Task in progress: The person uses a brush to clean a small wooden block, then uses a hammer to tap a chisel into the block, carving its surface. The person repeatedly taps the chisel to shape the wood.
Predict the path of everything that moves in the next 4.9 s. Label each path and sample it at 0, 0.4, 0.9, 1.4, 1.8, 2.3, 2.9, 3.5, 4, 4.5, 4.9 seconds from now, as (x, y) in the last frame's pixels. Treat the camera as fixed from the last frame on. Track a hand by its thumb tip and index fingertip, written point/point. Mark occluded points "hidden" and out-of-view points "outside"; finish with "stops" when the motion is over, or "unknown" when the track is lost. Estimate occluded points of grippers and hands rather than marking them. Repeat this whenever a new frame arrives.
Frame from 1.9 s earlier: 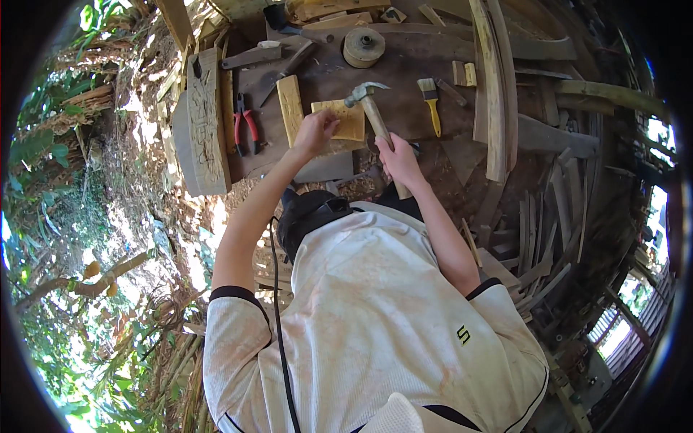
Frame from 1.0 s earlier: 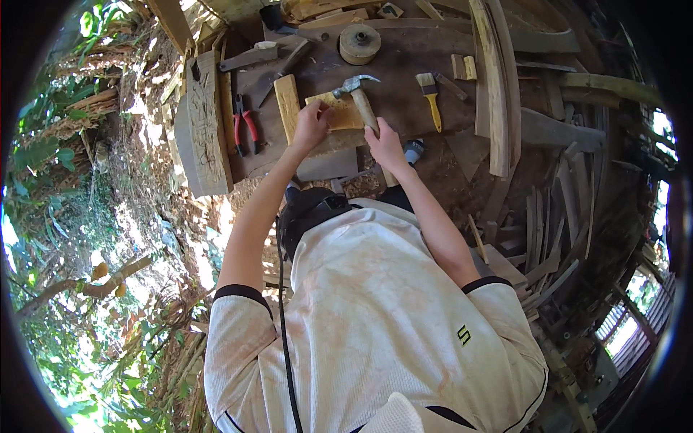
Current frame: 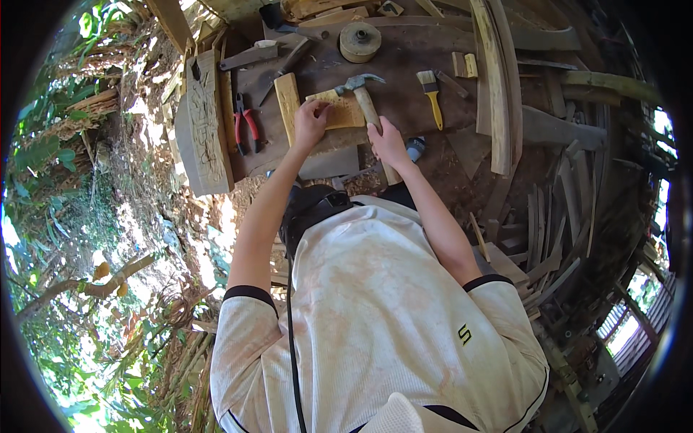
claw hammer with wooden handle: (367, 106) (363, 104) (361, 110) (359, 114) (358, 114) (358, 115) (361, 116) (358, 125) (352, 120) (367, 116) (369, 114)
right hand: (367, 125)/(373, 131) (361, 125)/(366, 128) (368, 130)/(374, 121) (368, 136)/(373, 124) (366, 135)/(372, 122) (365, 136)/(371, 124) (367, 139)/(373, 126) (366, 147)/(370, 130) (361, 143)/(367, 128) (371, 139)/(376, 129) (372, 136)/(377, 127)

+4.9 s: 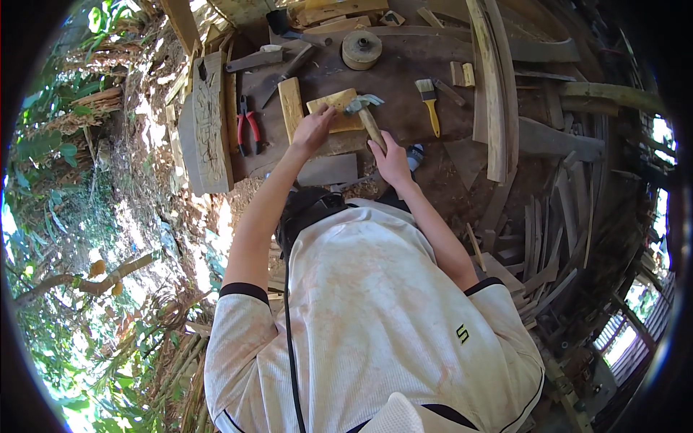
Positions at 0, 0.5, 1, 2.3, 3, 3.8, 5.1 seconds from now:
left hand: (336, 117)/(332, 115) (333, 112)/(330, 109) (334, 112)/(330, 109) (337, 114)/(334, 111) (341, 122)/(333, 109) (341, 123)/(327, 90) (337, 113)/(330, 113)
right hand: (370, 142)/(376, 133) (371, 141)/(377, 132) (371, 142)/(377, 133) (356, 133)/(364, 137) (354, 134)/(362, 136) (357, 130)/(364, 134) (362, 136)/(371, 140)

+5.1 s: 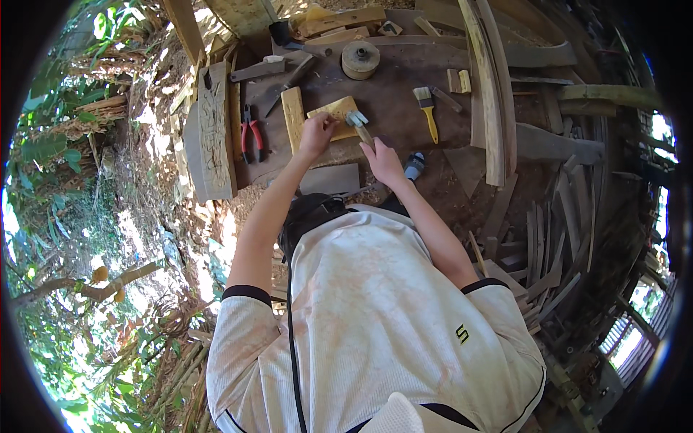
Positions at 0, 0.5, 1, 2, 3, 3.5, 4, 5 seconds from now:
left hand: (338, 122)/(332, 122) (337, 121)/(333, 122) (337, 122)/(332, 121) (336, 121)/(330, 120) (339, 122)/(335, 119) (341, 127)/(336, 114) (343, 131)/(337, 107) (338, 125)/(333, 123)

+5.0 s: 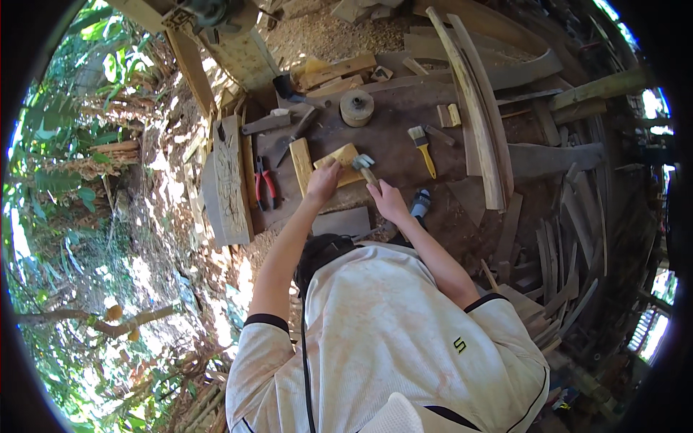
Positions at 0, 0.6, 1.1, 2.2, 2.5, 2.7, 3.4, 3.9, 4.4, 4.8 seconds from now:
left hand: (343, 171)/(339, 169) (345, 170)/(341, 169) (341, 165)/(338, 165) (342, 166)/(339, 165) (343, 166)/(339, 165) (344, 166)/(339, 166) (344, 169)/(339, 165) (350, 174)/(339, 151) (348, 170)/(342, 159) (349, 151)/(340, 150)

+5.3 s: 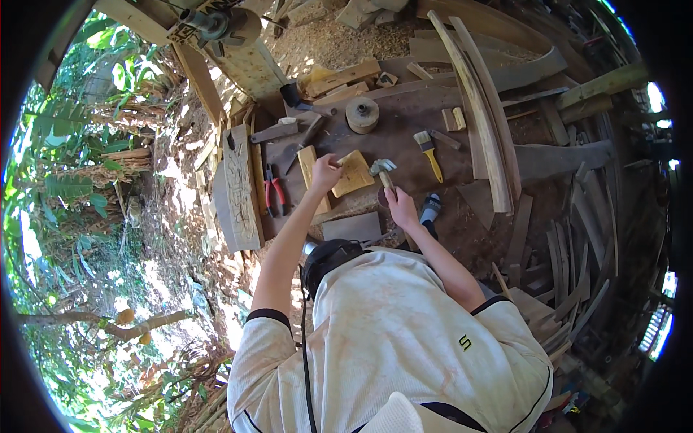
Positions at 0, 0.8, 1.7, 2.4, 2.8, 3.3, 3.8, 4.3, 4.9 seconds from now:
claw hammer with wooden handle: (387, 181) (388, 185) (388, 185) (388, 185) (389, 185) (368, 179) stops
left hand: (343, 164)/(342, 162) (349, 171)/(346, 169) (350, 170)/(346, 168) (351, 170)/(347, 168) (350, 171)/(347, 169) (350, 175)/(348, 172) (351, 175)/(349, 173) (356, 180)/(351, 168) (356, 181)/(348, 174)
right hand: (386, 187)/(390, 194) (387, 193)/(393, 200) (387, 193)/(393, 200) (386, 193)/(393, 200) (386, 193)/(393, 200) (368, 190)/(378, 194) stops

